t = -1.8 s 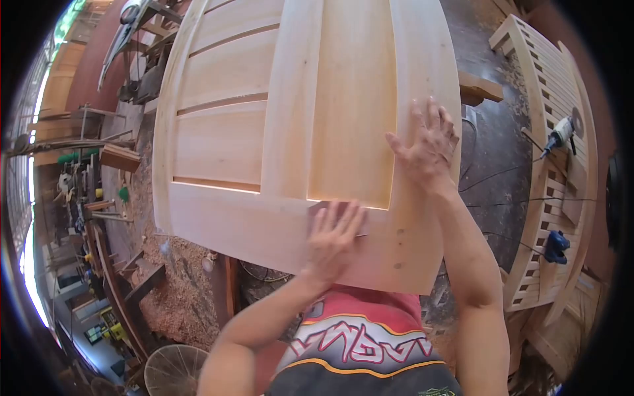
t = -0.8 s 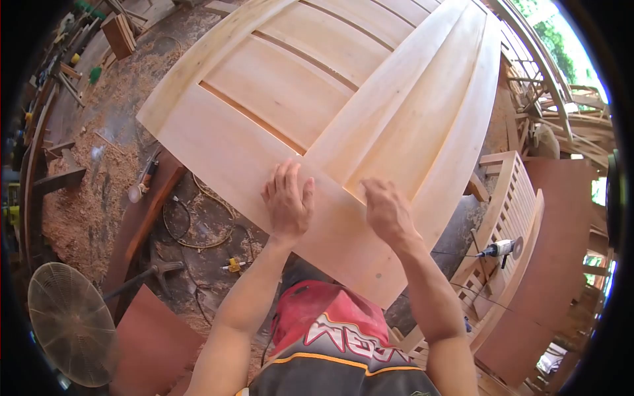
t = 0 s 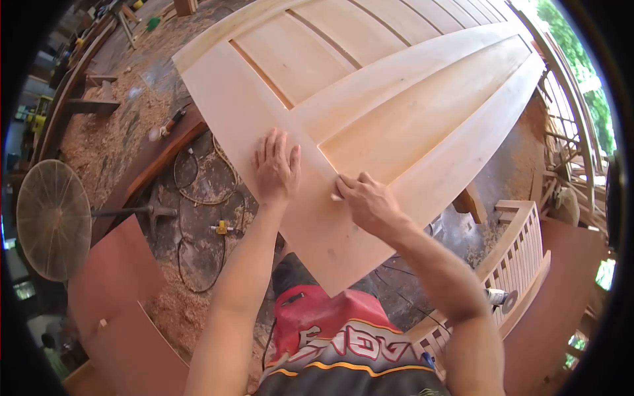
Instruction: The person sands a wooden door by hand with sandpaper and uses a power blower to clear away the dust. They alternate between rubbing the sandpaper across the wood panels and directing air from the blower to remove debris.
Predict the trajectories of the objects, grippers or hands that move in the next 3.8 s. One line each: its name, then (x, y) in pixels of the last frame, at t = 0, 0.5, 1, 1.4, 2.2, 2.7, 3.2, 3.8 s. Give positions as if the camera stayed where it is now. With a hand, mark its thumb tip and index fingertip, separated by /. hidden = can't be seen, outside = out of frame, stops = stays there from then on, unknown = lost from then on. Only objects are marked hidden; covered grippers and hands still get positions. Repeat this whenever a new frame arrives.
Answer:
dark brown sandpaper piece: (343, 193) (376, 198) (365, 209) (380, 190) (407, 171) (447, 136) (392, 193) (454, 135)
left hand: (296, 149)/(282, 136) (298, 144)/(285, 131) (301, 146)/(284, 132) (297, 144)/(280, 131) (320, 158)/(295, 144) (318, 154)/(294, 145) (317, 154)/(295, 145) (321, 182)/(308, 174)
right hand: (350, 201)/(343, 194) (372, 203)/(359, 198) (365, 220)/(359, 198) (378, 210)/(365, 197) (409, 191)/(398, 183) (443, 157)/(435, 146) (387, 217)/(373, 204) (451, 148)/(447, 140)

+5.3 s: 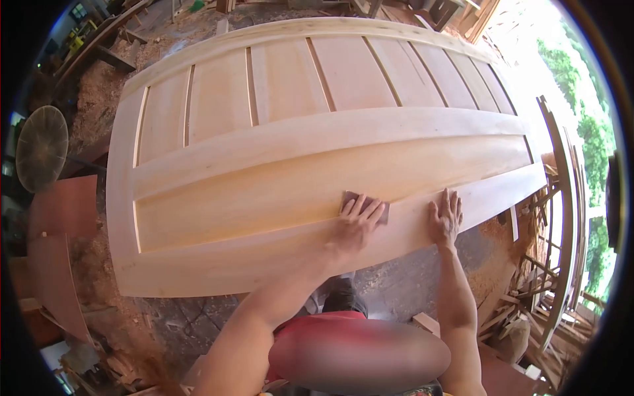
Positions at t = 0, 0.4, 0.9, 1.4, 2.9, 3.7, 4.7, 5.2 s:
dark brown sandpaper piece: (365, 207) (324, 214) (342, 213) (347, 225) (501, 170) (533, 161) (506, 172) (506, 139)
left hand: (368, 227)/(376, 205) (341, 228)/(344, 207) (357, 223)/(352, 205) (356, 239)/(360, 220) (502, 182)/(503, 171) (534, 168)/(536, 163) (506, 178)/(505, 167) (509, 141)/(503, 133)
right hand: (433, 203)/(449, 189) (432, 206)/(445, 191) (499, 181)/(508, 177) (499, 182)/(507, 176) (539, 171)/(541, 168) stops

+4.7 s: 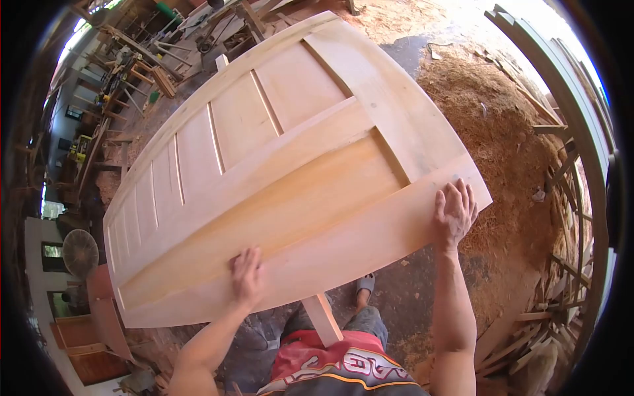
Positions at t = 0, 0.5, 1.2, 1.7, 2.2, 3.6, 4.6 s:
dark brown sandpaper piece: (242, 263) (248, 203) (325, 151) (353, 133) (361, 130) (304, 159) (351, 207)
left hand: (261, 266)/(257, 249) (261, 200)/(248, 192) (337, 150)/(319, 141) (365, 130)/(346, 121) (366, 127)/(349, 121) (309, 161)/(294, 154) (345, 175)/(348, 180)

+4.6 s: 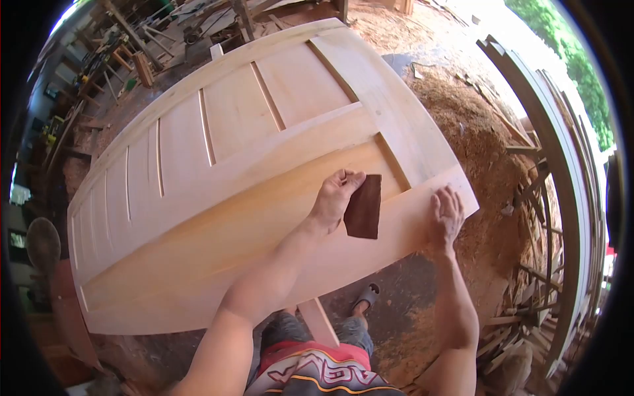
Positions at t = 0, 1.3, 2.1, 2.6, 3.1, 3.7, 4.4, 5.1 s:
dark brown sandpaper piece: (364, 206) (389, 131) (408, 171) (394, 143) (395, 141) (354, 95) (299, 118) (351, 92)
left hand: (361, 173)/(361, 179) (295, 232)/(273, 228) (289, 234)/(271, 229) (291, 234)/(272, 229) (286, 233)/(267, 227) (288, 234)/(269, 227) (287, 230)/(267, 222) (285, 235)/(266, 227)
right hand: (431, 198)/(441, 189) (392, 148)/(386, 145) (415, 185)/(405, 186) (404, 162)/(393, 164) (400, 157)/(391, 156) (356, 103)/(347, 102) (304, 124)/(298, 125) (354, 95)/(346, 91)

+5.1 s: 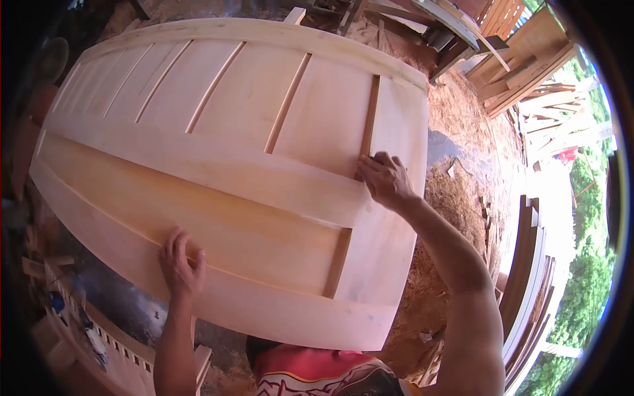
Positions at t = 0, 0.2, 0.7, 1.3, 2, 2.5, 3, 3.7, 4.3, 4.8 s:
dark brown sandpaper piece: (365, 168) (370, 153) (301, 161) (290, 158) (142, 123) (112, 117) (91, 115) (67, 113) (63, 113) (56, 113)
left hand: (198, 252)/(185, 235) (199, 252)/(187, 234) (201, 256)/(187, 238) (121, 232)/(106, 213) (91, 160)/(82, 148) (78, 146)/(69, 141) (54, 149)/(50, 142) (49, 150)/(46, 144) (48, 149)/(45, 144) (45, 146)/(42, 142)
right hand: (365, 174)/(361, 164) (366, 166)/(363, 156) (291, 174)/(289, 163) (274, 158)/(273, 151) (126, 130)/(129, 122) (105, 125)/(106, 117) (87, 122)/(88, 114) (62, 120)/(63, 114) (61, 119)/(61, 114) (52, 118)/(53, 114)

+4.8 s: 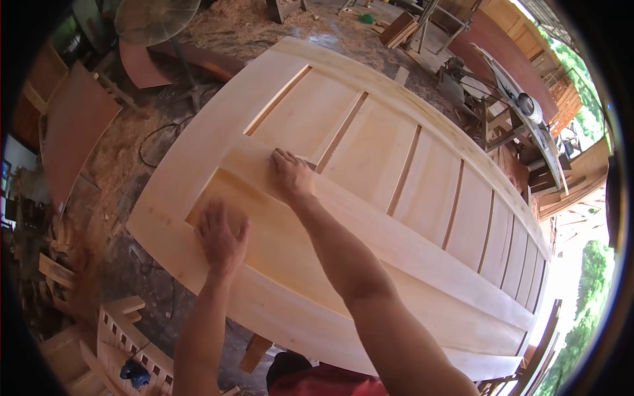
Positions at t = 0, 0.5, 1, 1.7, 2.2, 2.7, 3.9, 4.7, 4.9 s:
dark brown sandpaper piece: (298, 162) (423, 243) (266, 200) (326, 226) (362, 248) (406, 269) (390, 258) (473, 304) (512, 296)
left hand: (244, 222)/(220, 202) (243, 222)/(218, 202) (198, 221)/(172, 206) (198, 220)/(173, 204) (290, 263)/(267, 242) (335, 285)/(311, 270) (335, 285)/(309, 271) (328, 279)/(308, 265) (329, 279)/(311, 266)
right hand: (278, 164)/(277, 153) (419, 241)/(416, 233) (264, 216)/(255, 200) (317, 245)/(310, 230) (354, 268)/(349, 252) (400, 288)/(395, 278) (387, 276)/(380, 265) (470, 314)/(468, 308) (504, 306)/(507, 297)

